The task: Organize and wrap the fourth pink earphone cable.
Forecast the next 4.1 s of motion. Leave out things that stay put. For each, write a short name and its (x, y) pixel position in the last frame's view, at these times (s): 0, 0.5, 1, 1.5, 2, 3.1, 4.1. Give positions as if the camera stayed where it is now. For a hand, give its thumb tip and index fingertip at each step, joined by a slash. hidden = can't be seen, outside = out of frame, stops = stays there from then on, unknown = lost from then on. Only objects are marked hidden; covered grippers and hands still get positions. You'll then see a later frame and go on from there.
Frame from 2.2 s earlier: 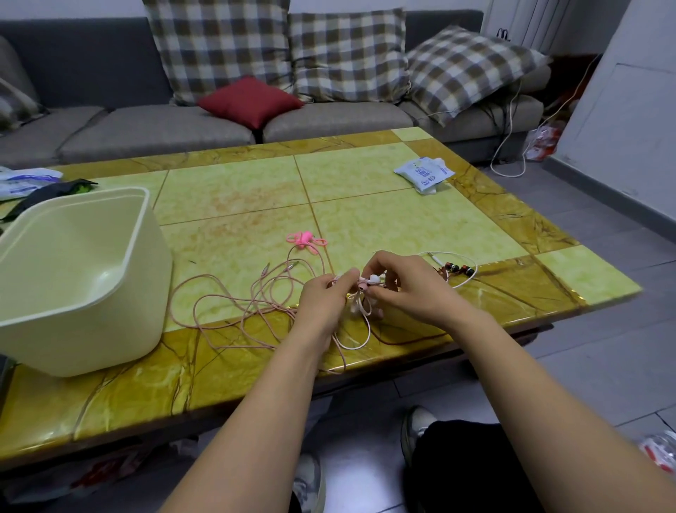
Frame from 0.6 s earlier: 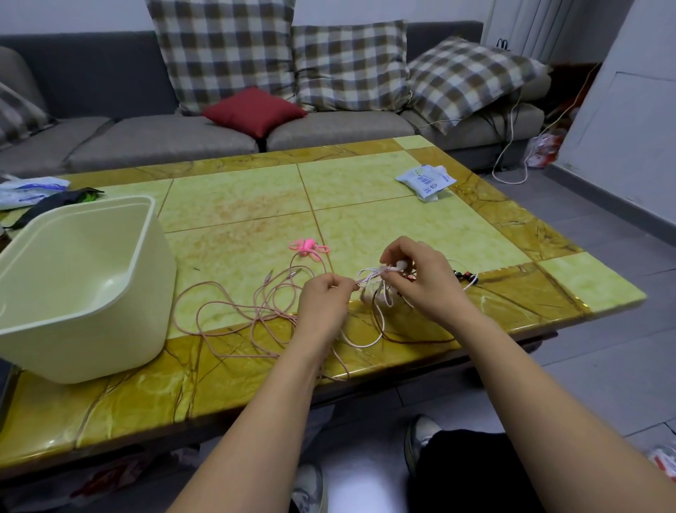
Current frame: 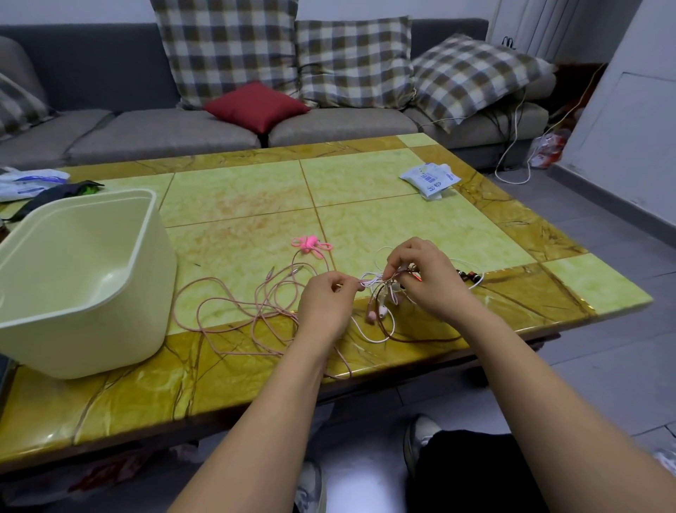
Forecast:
left hand: (353, 277)/(366, 284) (364, 272)/(369, 282) (352, 290)/(365, 296) (357, 287)/(368, 287) (349, 289)/(357, 289) (364, 284)/(364, 288) (365, 286)/(370, 293)
right hand: (398, 278)/(384, 279) (371, 287)/(379, 283) (382, 286)/(371, 287) (373, 284)/(376, 281) (385, 282)/(377, 278) (377, 278)/(383, 276) (371, 283)/(372, 281)

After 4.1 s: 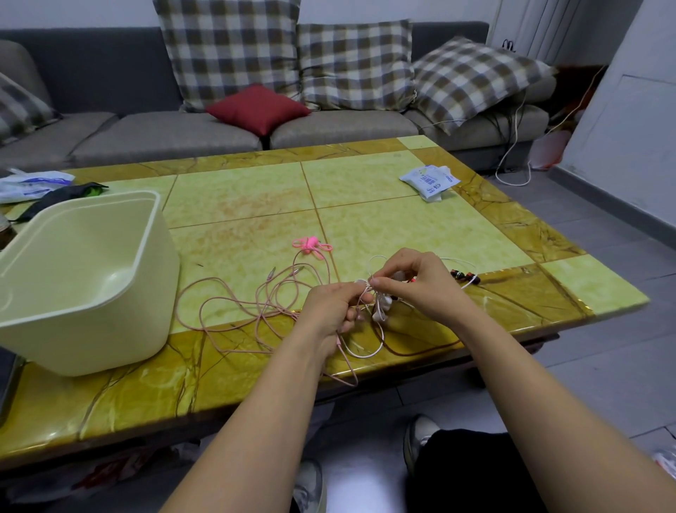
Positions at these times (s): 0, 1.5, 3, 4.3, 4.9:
left hand: (364, 286)/(369, 292) (351, 282)/(354, 287) (366, 284)/(370, 283) (371, 281)/(371, 283) (366, 275)/(374, 284)
right hand: (370, 283)/(371, 281) (373, 280)/(373, 286) (384, 274)/(387, 276) (366, 281)/(373, 287) (373, 277)/(384, 283)

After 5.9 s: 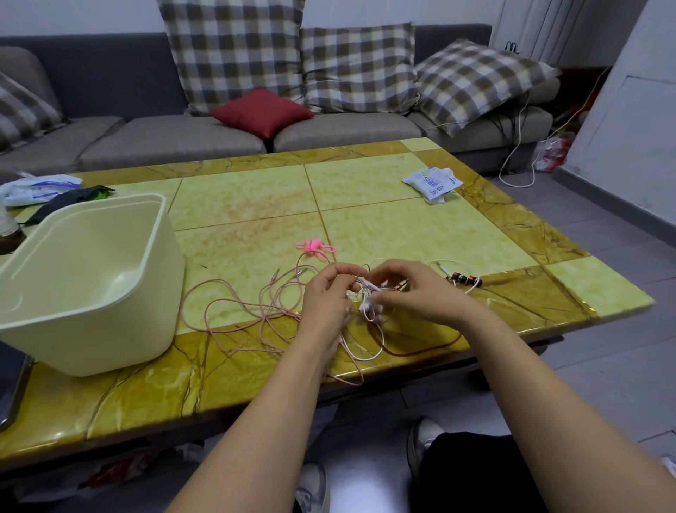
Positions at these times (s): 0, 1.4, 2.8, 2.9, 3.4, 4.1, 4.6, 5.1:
tangled bunch of pink, white and dark red earphones: (367, 299) (377, 290) (375, 302) (372, 309) (374, 317) (373, 308) (369, 308) (367, 310)
left hand: (350, 279)/(364, 272) (353, 280)/(361, 286) (337, 287)/(348, 280) (335, 289)/(345, 283) (355, 285)/(367, 280) (359, 285)/(366, 296) (338, 278)/(351, 282) (340, 287)/(354, 288)
right hand: (372, 295)/(366, 285) (433, 278)/(403, 257) (410, 291)/(416, 242) (402, 304)/(405, 256) (382, 300)/(374, 285) (386, 265)/(380, 269) (385, 310)/(376, 295) (380, 297)/(376, 295)

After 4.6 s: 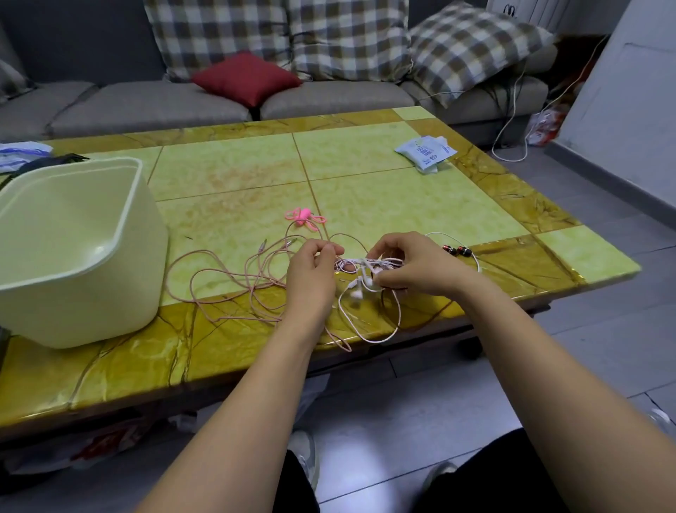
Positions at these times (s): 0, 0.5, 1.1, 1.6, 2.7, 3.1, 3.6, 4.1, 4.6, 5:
left hand: (328, 246)/(342, 250) (331, 256)/(345, 257) (347, 260)/(354, 255) (331, 236)/(355, 262) (326, 228)/(346, 222) (365, 247)/(359, 245) (362, 256)/(360, 254) (355, 245)/(358, 250) (363, 257)/(365, 264) (364, 260)/(372, 261)
right hand: (376, 278)/(368, 263) (372, 266)/(368, 263) (374, 267)/(360, 259) (376, 266)/(362, 253) (376, 274)/(376, 257) (376, 264)/(375, 254) (382, 254)/(376, 248) (376, 252)/(380, 257) (374, 249)/(378, 255) (375, 252)/(377, 253)

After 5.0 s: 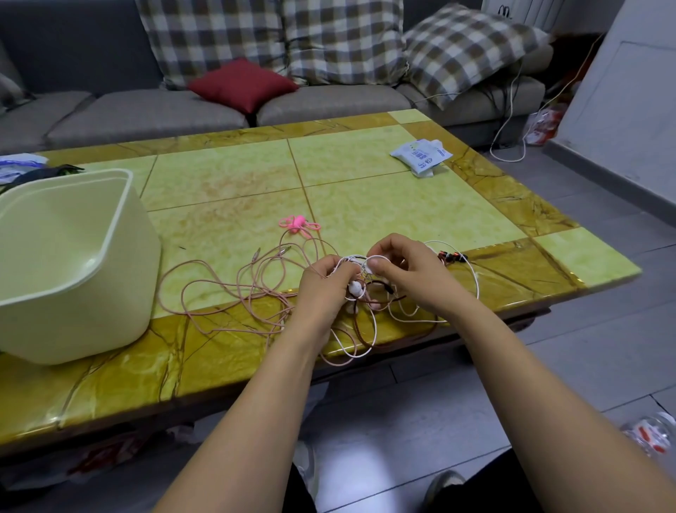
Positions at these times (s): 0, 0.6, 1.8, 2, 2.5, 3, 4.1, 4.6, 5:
left hand: (357, 269)/(365, 270) (355, 267)/(361, 279) (323, 243)/(345, 251) (317, 234)/(340, 244) (327, 235)/(349, 244) (310, 245)/(335, 261) (343, 251)/(350, 256) (328, 250)/(339, 256) (343, 252)/(348, 262)
right hand: (368, 260)/(370, 261) (371, 263)/(366, 260) (383, 244)/(380, 232) (395, 240)/(383, 227) (357, 273)/(345, 271) (383, 263)/(365, 246) (367, 262)/(362, 249) (370, 265)/(373, 252) (376, 265)/(377, 250)

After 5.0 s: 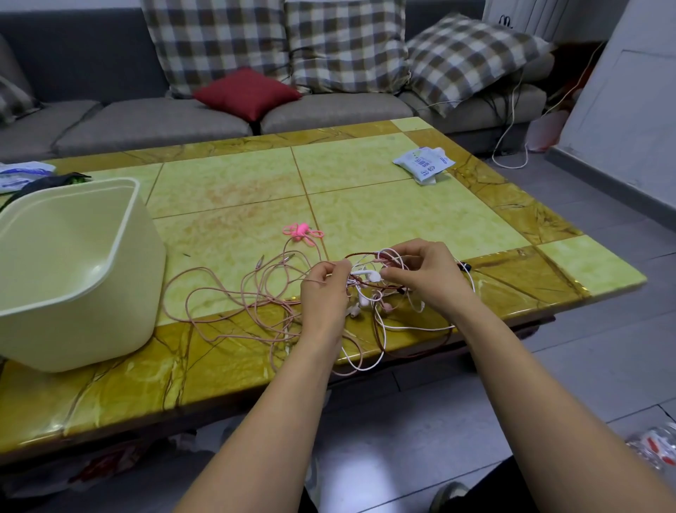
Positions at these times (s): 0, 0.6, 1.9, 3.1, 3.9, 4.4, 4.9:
tangled bunch of pink, white and dark red earphones: (364, 285) (362, 285) (370, 292) (361, 289) (364, 291) (353, 290) (352, 290)
left hand: (346, 260)/(352, 270) (341, 265)/(350, 270) (365, 271)/(366, 271) (345, 276)/(354, 277) (360, 269)/(359, 271) (324, 262)/(334, 261) (319, 258)/(332, 258)
right hand: (379, 273)/(380, 258) (379, 273)/(387, 262) (377, 261)/(374, 261) (371, 264)/(383, 273) (367, 274)/(377, 287) (365, 271)/(365, 269) (358, 280)/(357, 262)

